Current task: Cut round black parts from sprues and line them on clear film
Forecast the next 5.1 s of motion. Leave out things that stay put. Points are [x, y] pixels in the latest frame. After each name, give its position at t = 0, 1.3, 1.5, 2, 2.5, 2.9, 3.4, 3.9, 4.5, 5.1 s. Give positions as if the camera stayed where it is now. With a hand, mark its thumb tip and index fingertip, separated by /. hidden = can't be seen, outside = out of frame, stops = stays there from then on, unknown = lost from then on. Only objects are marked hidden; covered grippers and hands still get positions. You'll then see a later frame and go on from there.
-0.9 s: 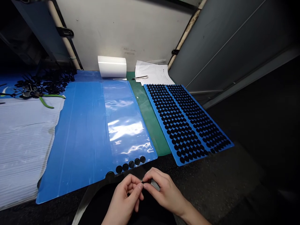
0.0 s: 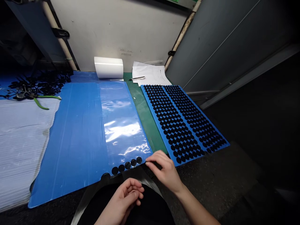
round black disc: hidden [138, 192] [142, 180] [152, 156] stops
left hand: [142, 189]/[142, 187] [143, 189]/[141, 189] [143, 189]/[145, 189] [141, 184]/[142, 184] [140, 183]/[143, 190] [139, 184]/[141, 189] [123, 183]/[123, 168] [138, 177]/[136, 163] [152, 174]/[154, 170] [118, 169]/[137, 163]
right hand: [148, 164]/[145, 164] [148, 159]/[144, 157] [142, 190]/[137, 189] [153, 156]/[150, 157] [150, 152]/[148, 153] [150, 153]/[148, 153] [150, 153]/[148, 153] [151, 153]/[149, 153] [162, 151]/[157, 149] [129, 196]/[124, 196]

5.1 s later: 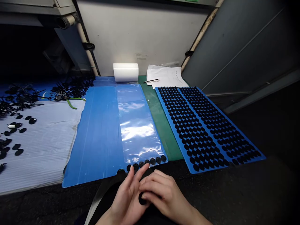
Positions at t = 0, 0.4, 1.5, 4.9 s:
round black disc: [142, 199] [131, 208] [128, 159] [128, 160]
left hand: [133, 166]/[151, 163] [126, 176]/[140, 178] [123, 186]/[124, 192] unknown
right hand: [144, 193]/[140, 192] [126, 219]/[125, 204] [127, 155]/[125, 157] [131, 156]/[130, 156]

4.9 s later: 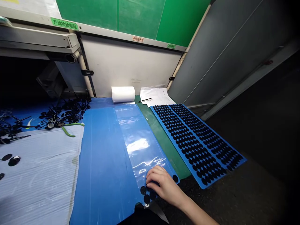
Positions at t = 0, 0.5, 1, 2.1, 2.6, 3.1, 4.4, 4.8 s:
round black disc: hidden hidden [104, 186] [154, 176] [155, 184] stops
round black disc: hidden hidden hidden hidden hidden [142, 194] [160, 179] [160, 179]
right hand: [148, 184]/[148, 185] [149, 184]/[148, 185] [150, 177]/[147, 179] [155, 174]/[152, 176] [155, 179]/[154, 181] [154, 178]/[153, 181] [160, 174]/[158, 177] [160, 175]/[158, 177]

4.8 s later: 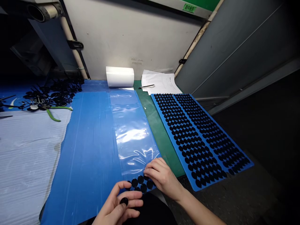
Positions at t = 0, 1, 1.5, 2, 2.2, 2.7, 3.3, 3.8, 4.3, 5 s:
round black disc: [124, 202] [154, 172] [152, 174] [151, 174] hidden hidden hidden hidden hidden hidden
round black disc: hidden hidden hidden [97, 176] [106, 177] [125, 179] [120, 178] hidden hidden hidden
right hand: [147, 173]/[144, 175] [156, 168]/[154, 169] [153, 170]/[150, 171] [150, 170]/[151, 170] [133, 186]/[132, 191] [126, 177]/[123, 180] [122, 171]/[120, 172] [121, 175]/[121, 174] unknown

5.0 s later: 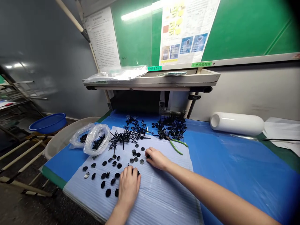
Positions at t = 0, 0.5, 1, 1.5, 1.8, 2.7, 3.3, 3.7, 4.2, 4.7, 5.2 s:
round black disc: [148, 156] [159, 167] [173, 187] hidden hidden outside outside outside outside stops
handful of black discs: [135, 173] [137, 177] [140, 174] [152, 197] [160, 212] outside outside outside outside outside outside
left hand: [138, 175]/[138, 171] [143, 177]/[140, 179] [144, 165]/[147, 174] [155, 184]/[161, 187] [168, 202]/[172, 200] outside outside outside outside outside outside
right hand: [148, 159]/[146, 157] [162, 170]/[158, 169] [178, 193]/[173, 185] [176, 191]/[173, 195] [183, 193]/[181, 196] outside outside outside outside outside outside

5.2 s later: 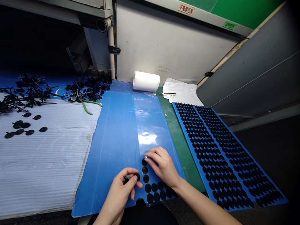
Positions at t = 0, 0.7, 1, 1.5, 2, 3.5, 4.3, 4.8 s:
round black disc: [137, 178] [144, 153] [143, 154] [143, 155] [143, 155] [143, 155] [143, 155] hidden
round black disc: hidden hidden hidden [135, 174] [143, 159] hidden [143, 148] [143, 148]
handful of black discs: [127, 181] [130, 183] [132, 182] [127, 177] [130, 177] [129, 188] [129, 182] [131, 177]
left hand: [138, 172]/[139, 172] [134, 168]/[139, 178] [134, 168]/[139, 178] [137, 171]/[136, 165] [139, 173]/[136, 165] [136, 177]/[137, 166] [134, 163]/[137, 172] [132, 158]/[140, 169]
right hand: [147, 160]/[144, 156] [145, 152]/[143, 151] [143, 153]/[142, 152] [144, 153]/[142, 149] [144, 156]/[141, 156] [144, 147]/[142, 147] [143, 140]/[141, 140] [138, 166]/[134, 165]

